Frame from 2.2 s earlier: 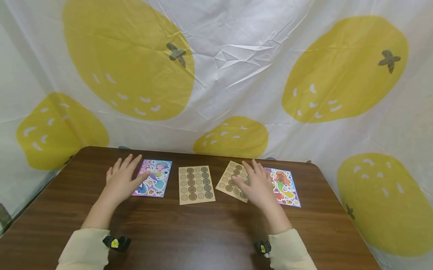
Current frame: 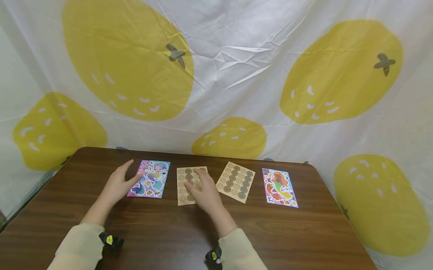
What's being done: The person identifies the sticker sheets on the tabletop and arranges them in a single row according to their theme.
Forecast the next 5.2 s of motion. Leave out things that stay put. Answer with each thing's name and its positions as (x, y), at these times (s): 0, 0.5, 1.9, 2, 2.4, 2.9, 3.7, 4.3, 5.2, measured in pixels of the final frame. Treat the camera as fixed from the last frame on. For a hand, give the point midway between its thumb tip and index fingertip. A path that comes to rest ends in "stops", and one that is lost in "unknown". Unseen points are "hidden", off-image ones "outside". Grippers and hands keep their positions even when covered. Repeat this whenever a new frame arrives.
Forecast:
left hand: (144, 165) (146, 165) (148, 167) (148, 168) (149, 168) (149, 168) (151, 169) (153, 171) (149, 171)
right hand: (194, 172) (183, 175) (168, 179) stops

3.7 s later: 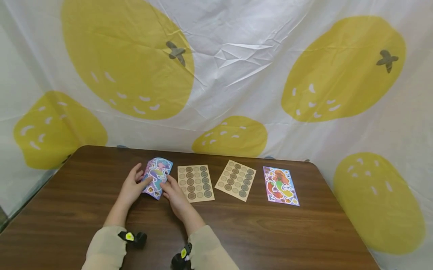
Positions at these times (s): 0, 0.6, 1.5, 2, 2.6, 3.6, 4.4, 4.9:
blue-haired mermaid sticker sheet: (155, 176) (156, 176) (153, 177) (153, 179) (150, 181) (148, 190) (143, 198) (140, 206)
left hand: (152, 168) (153, 170) (150, 169) (148, 171) (145, 175) (146, 180) (141, 187) (136, 192)
right hand: (170, 176) (169, 177) (170, 178) (173, 179) (172, 180) (171, 183) (169, 189) (165, 194)

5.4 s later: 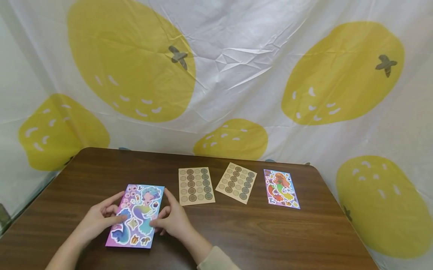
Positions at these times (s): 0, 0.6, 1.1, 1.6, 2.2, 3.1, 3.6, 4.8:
blue-haired mermaid sticker sheet: (137, 215) (133, 222) (130, 228) (126, 236) (125, 238) (121, 237) stops
left hand: (133, 199) (129, 206) (127, 210) (125, 217) (124, 218) stops
right hand: (164, 200) (159, 208) (156, 213) (152, 220) (151, 223) (147, 222) stops

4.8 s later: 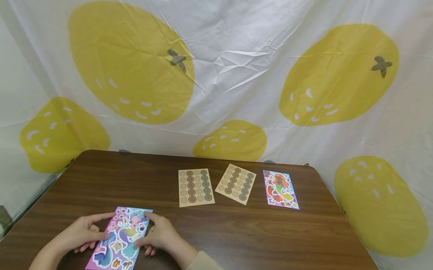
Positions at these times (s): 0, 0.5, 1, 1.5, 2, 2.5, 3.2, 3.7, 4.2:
left hand: (121, 219) (120, 217) (120, 215) (123, 208) (129, 202) (137, 195) (159, 194) (168, 195) (179, 196)
right hand: (146, 222) (146, 220) (147, 217) (151, 214) (157, 213) (166, 209) (183, 204) (193, 200) (205, 198)

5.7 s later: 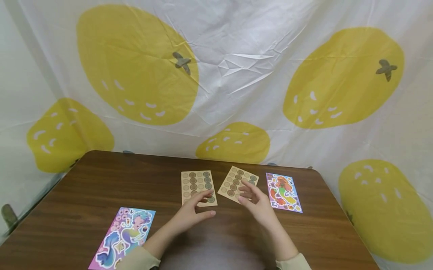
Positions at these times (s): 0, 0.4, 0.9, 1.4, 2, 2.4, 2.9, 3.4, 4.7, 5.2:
left hand: (218, 197) (227, 196) (239, 194) (251, 193) (259, 190) (263, 191) (269, 191) stops
right hand: (241, 186) (251, 181) (269, 176) (280, 174) (290, 176) (292, 180) (295, 185) (297, 188) (294, 189) (290, 189)

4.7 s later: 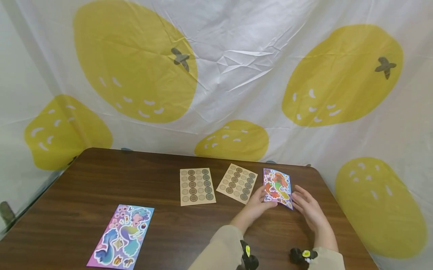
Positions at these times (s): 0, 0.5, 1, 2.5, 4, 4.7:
left hand: (270, 190) (269, 190) (268, 190) (270, 192) (263, 190) (258, 191)
right hand: (293, 186) (288, 187) (287, 187) (285, 185) stops

